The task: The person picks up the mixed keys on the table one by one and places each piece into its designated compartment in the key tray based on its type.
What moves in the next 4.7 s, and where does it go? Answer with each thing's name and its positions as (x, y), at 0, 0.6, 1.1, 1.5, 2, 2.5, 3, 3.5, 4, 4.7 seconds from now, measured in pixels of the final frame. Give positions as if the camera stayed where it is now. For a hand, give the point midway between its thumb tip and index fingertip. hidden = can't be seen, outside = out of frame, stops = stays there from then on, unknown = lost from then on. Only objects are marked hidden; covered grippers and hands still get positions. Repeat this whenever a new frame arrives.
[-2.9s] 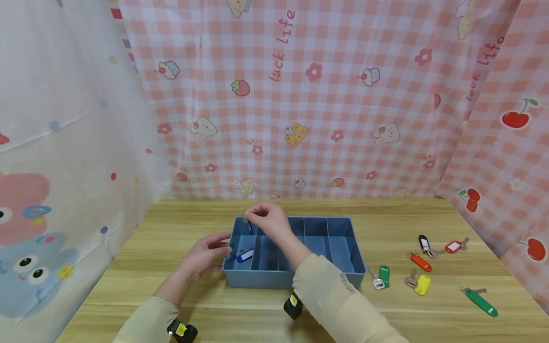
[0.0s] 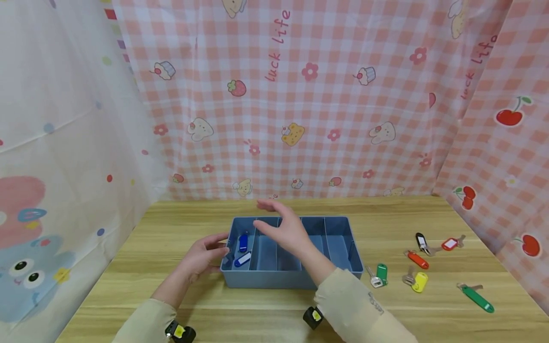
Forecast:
right hand: (255, 210) (264, 214) (285, 214) (304, 213) (331, 214) (350, 222) (362, 235) (368, 251) (373, 261) (375, 269)

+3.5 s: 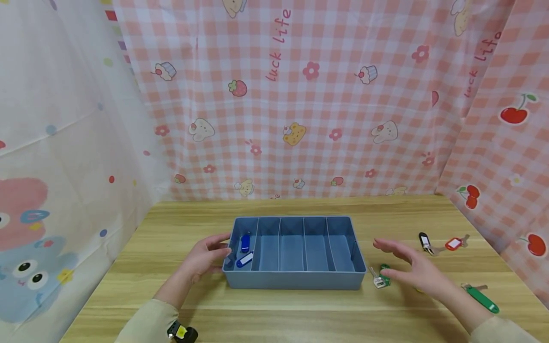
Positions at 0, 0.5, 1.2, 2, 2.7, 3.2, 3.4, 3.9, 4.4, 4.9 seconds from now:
key with short green tag: (383, 276) (383, 276) (383, 276) (383, 276) (381, 276) (380, 275) (380, 274) (379, 271) (384, 267) (390, 259)
right hand: (370, 251) (375, 261) (378, 270) (378, 274) (378, 277) (379, 276) (380, 273) (380, 267) (384, 258) (386, 248)

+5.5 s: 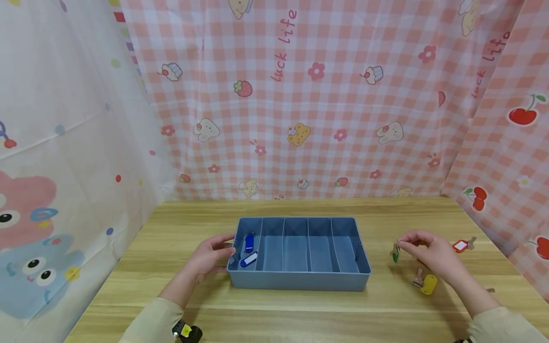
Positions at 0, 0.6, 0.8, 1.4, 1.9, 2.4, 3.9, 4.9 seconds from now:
key with short green tag: (395, 252) (385, 238) (382, 234) (367, 225) (346, 221) (323, 222) (283, 227) (276, 232)
right hand: (390, 239) (382, 225) (379, 220) (365, 211) (341, 208) (320, 210) (281, 212) (272, 219)

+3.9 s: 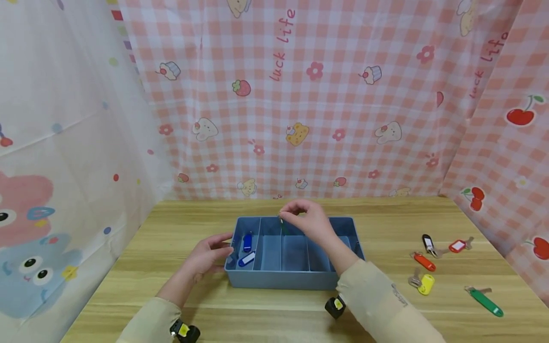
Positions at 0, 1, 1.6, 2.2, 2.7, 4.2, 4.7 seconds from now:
key with short green tag: (281, 227) (274, 231) (273, 238) (271, 259) stops
right hand: (279, 211) (270, 219) (269, 224) (270, 218) (272, 217) (310, 225) (329, 229)

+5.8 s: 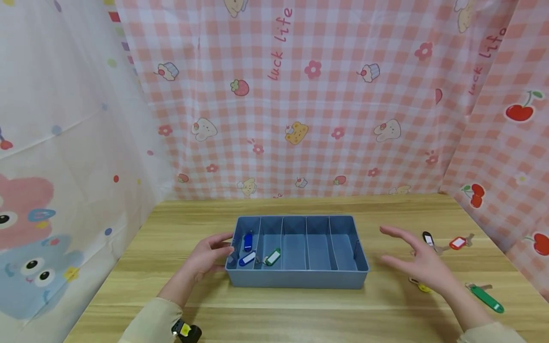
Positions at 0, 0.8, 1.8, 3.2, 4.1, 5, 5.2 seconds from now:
right hand: (374, 239) (419, 247) (451, 254) (455, 277) (454, 280) (461, 277) (461, 274)

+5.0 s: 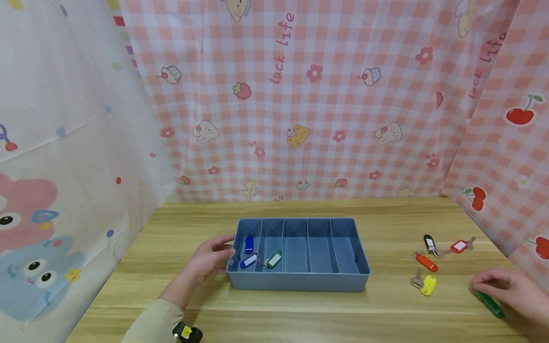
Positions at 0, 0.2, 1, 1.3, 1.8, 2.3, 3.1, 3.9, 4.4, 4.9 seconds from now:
key with long green tag: (490, 303) (487, 300) (460, 272) (453, 267) (429, 255) (411, 249) (382, 235) (352, 228) (335, 229) (315, 230)
right hand: (463, 280) (463, 278) (455, 261) (447, 252) (423, 242) (407, 235) (378, 221) (348, 213) (331, 215) (311, 217)

